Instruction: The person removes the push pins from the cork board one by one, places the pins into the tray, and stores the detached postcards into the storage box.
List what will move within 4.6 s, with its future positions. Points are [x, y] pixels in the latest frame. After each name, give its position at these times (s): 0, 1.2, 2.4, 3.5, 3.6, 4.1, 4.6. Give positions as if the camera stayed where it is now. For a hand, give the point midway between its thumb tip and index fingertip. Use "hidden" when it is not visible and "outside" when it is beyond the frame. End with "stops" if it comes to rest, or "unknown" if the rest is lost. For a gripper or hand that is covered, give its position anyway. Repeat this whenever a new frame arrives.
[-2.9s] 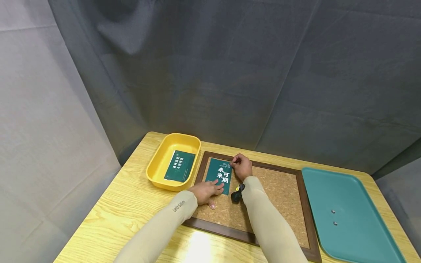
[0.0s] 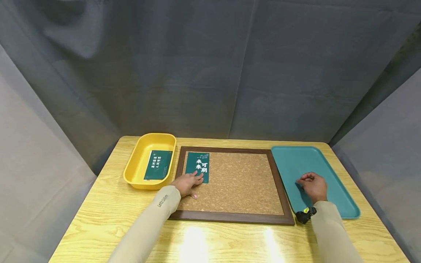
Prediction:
right hand: [302, 179] [301, 175] [272, 170] [216, 177] stops

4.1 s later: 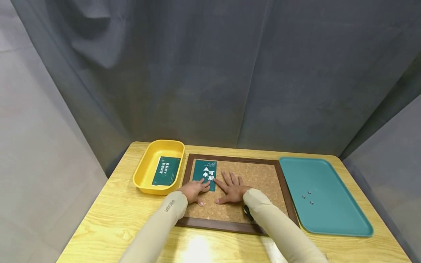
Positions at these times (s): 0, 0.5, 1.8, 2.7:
left hand: [214, 194] [216, 183] [203, 167] [204, 168]

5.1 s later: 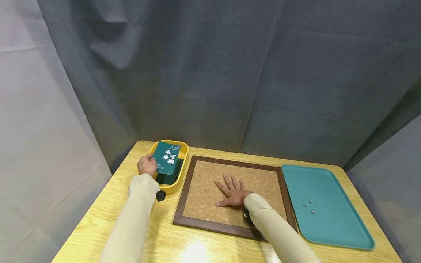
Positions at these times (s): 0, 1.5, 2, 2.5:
green postcard with four large white characters: [166, 159] [171, 168] stops
left hand: [160, 155] [165, 163] [164, 165] [167, 165]

